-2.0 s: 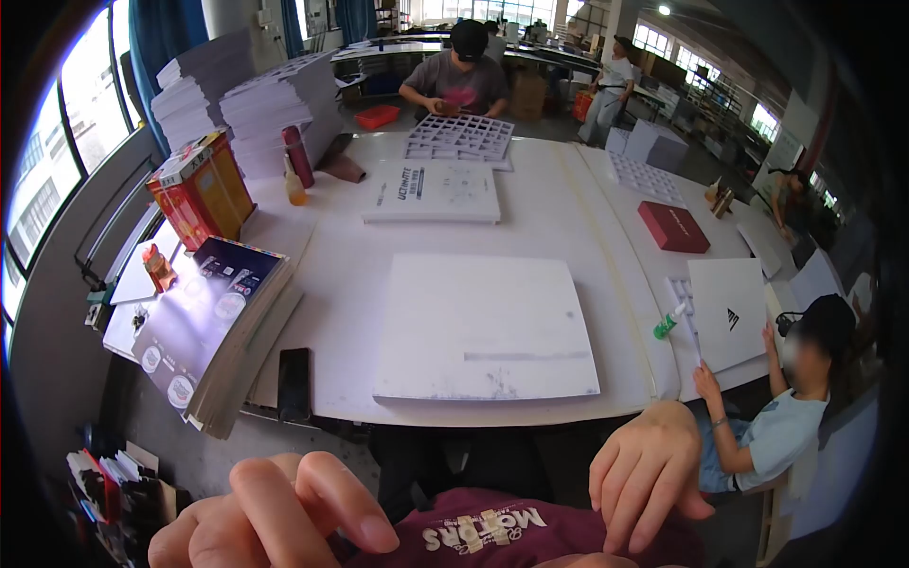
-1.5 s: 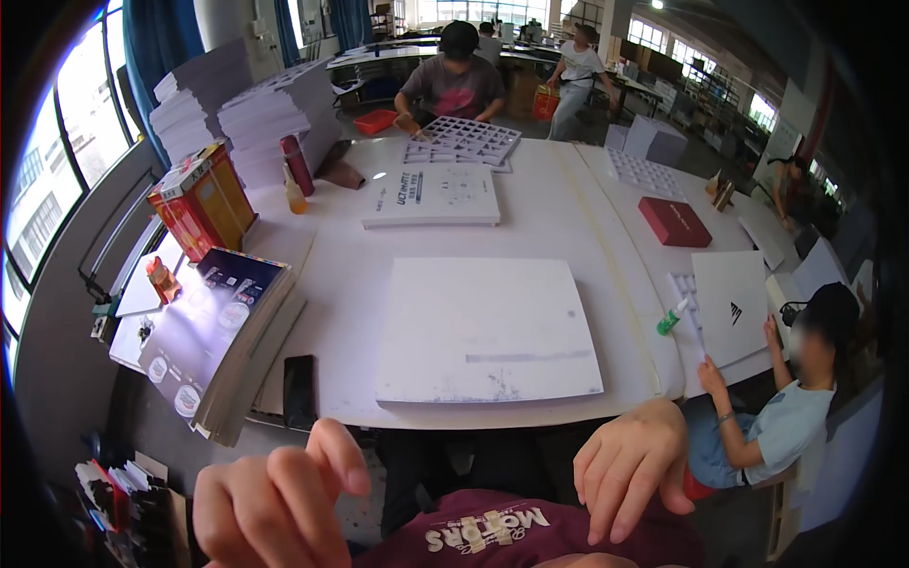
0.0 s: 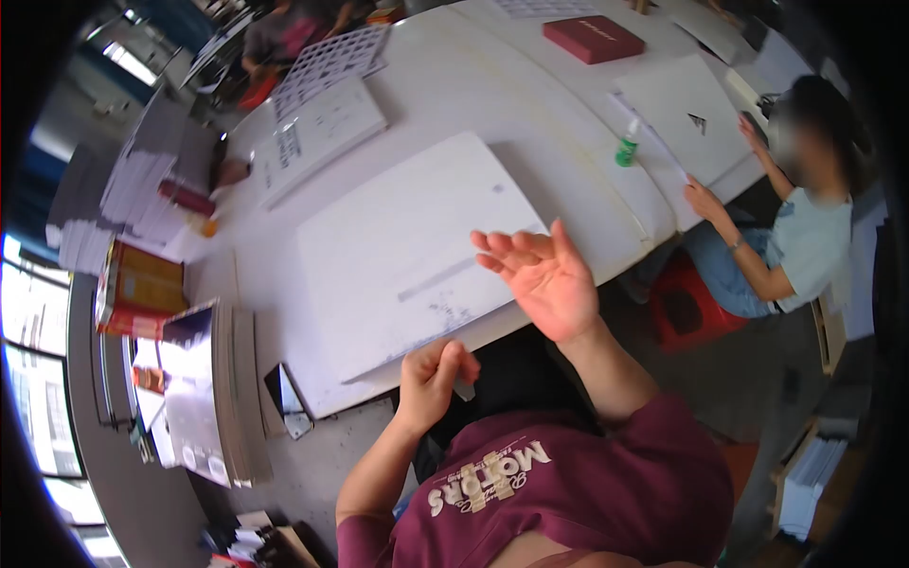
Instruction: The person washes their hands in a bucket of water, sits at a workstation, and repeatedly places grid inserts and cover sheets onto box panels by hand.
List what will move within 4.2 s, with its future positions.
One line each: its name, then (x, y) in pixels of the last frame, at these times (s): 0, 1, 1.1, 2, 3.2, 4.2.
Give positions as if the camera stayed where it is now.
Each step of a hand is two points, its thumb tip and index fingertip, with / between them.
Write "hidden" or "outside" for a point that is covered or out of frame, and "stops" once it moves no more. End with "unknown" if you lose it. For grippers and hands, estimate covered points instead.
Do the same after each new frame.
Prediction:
white grid insert: (330, 68) (330, 68) (330, 68) (330, 68) (334, 140) (408, 244)
left hand: (455, 340)/(470, 370) (399, 312)/(419, 320) (384, 313)/(405, 321) (326, 344)/(334, 346) (296, 375)/(279, 368) (334, 374)/(324, 362)
right hand: (565, 225)/(521, 240) (476, 253)/(374, 300) (478, 261)/(375, 291) (658, 510)/(395, 522) (400, 158)/(399, 148) (536, 286)/(522, 276)

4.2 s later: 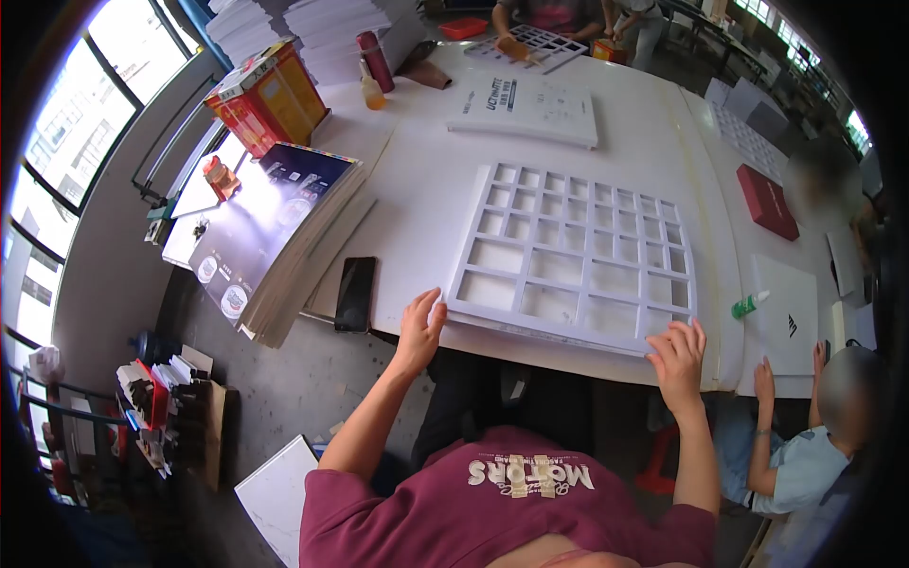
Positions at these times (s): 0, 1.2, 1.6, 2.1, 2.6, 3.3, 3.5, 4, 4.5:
purple printed cover sheet with white back: (266, 227) (266, 227) (266, 227) (258, 224) (245, 229) (277, 220) (264, 162) (498, 145) (569, 244)
left hand: (442, 305)/(434, 288) (454, 323)/(429, 316) (315, 273)/(306, 273) (243, 314)/(239, 314) (267, 270)/(260, 273) (236, 322)/(238, 306) (211, 268)/(209, 250) (370, 203)/(371, 191) (457, 259)/(460, 255)
right hand: (652, 356)/(653, 342) (664, 363)/(673, 365) (698, 358)/(704, 350) (670, 341)/(683, 324) (659, 349)/(671, 331) (640, 335)/(646, 330) (618, 323)/(626, 319) (691, 280)/(687, 263) (684, 343)/(687, 324)

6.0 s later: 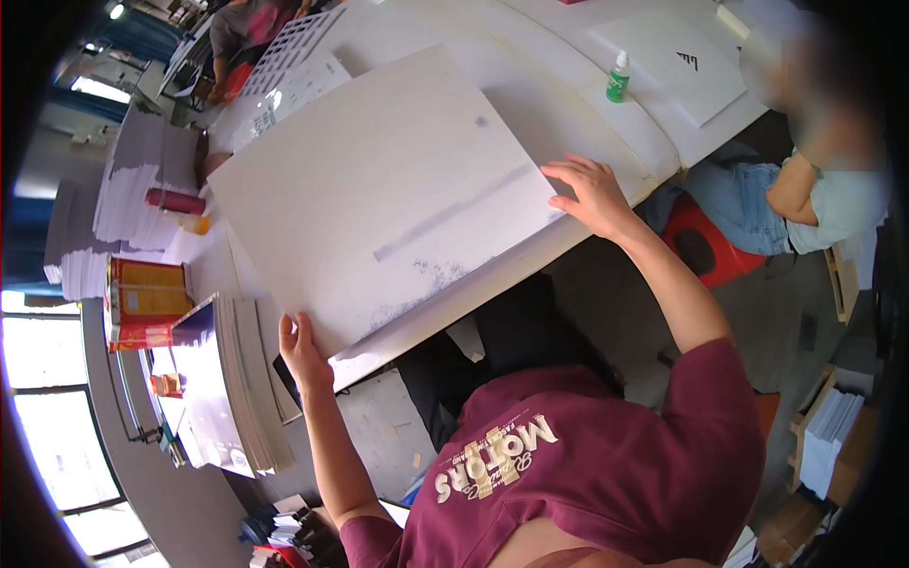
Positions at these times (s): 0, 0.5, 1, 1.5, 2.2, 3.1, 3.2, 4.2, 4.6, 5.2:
purple printed cover sheet with white back: (386, 203) (377, 213) (373, 222) (370, 235) (374, 236) (415, 208) (408, 205) (415, 197) (410, 202) (403, 210)
left hand: (299, 313)/(300, 303) (303, 316)/(305, 307) (306, 316)/(306, 306) (312, 313)/(297, 297) (319, 321)/(303, 300) stops
right hand: (556, 204)/(549, 168) (526, 276)/(500, 235) (478, 316)/(453, 266) (467, 313)/(430, 285) (469, 315)/(428, 286) (562, 200)/(561, 190) (562, 199)/(557, 184) (518, 181)/(517, 149) (446, 110)/(457, 82) (429, 103)/(435, 82)

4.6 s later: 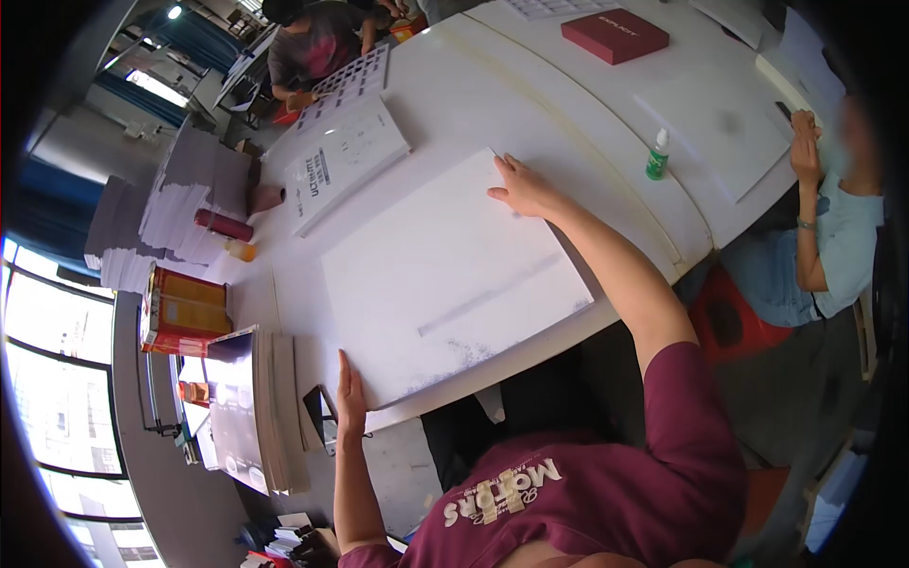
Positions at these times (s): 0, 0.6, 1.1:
purple printed cover sheet with white back: (447, 277) (441, 283) (418, 289)
right hand: (489, 188)/(501, 157) (473, 176)/(480, 154) (429, 208)/(448, 165)

